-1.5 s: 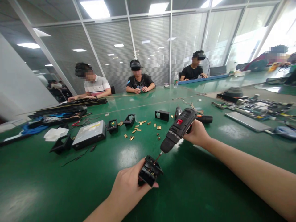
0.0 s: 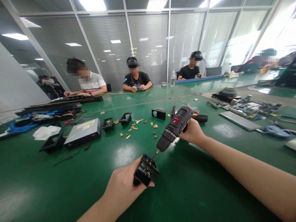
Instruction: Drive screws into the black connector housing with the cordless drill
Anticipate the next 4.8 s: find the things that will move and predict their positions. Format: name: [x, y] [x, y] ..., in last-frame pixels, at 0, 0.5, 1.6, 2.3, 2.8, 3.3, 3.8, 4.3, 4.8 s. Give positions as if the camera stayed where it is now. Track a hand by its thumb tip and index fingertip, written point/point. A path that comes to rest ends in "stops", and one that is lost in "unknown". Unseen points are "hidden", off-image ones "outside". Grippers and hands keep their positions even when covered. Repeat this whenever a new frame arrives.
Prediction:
left hand: [153, 183]/[144, 161] [154, 184]/[144, 162] [153, 184]/[143, 167] [153, 185]/[142, 168] [154, 184]/[142, 165] [153, 183]/[143, 163] [153, 183]/[144, 165] [153, 184]/[146, 161] [152, 183]/[146, 158]

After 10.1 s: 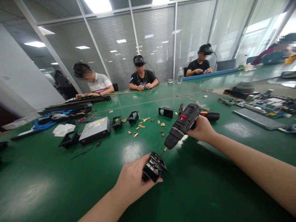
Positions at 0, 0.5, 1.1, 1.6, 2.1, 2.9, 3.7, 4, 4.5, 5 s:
black connector housing: [154, 167] [153, 165] [151, 165] [152, 165] [152, 166] [152, 166] [150, 165] [151, 165] [150, 165] [148, 163]
left hand: [162, 181]/[151, 157] [160, 178]/[150, 157] [158, 177]/[150, 160] [158, 179]/[152, 165] [156, 179]/[151, 167] [159, 181]/[150, 166] [158, 179]/[148, 165] [159, 180]/[149, 160] [157, 182]/[150, 162] [154, 177]/[149, 158]

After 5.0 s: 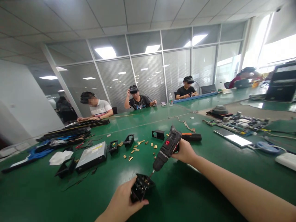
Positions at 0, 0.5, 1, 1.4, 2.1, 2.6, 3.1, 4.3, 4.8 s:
black connector housing: [141, 187] [141, 187] [142, 190] stops
left hand: [146, 202]/[142, 182] [142, 199]/[138, 176] [145, 203]/[141, 182] [147, 205]/[145, 181] [148, 205]/[144, 181] [147, 204]/[142, 181] [147, 205]/[142, 182] [148, 203]/[141, 184] [149, 205]/[143, 185]

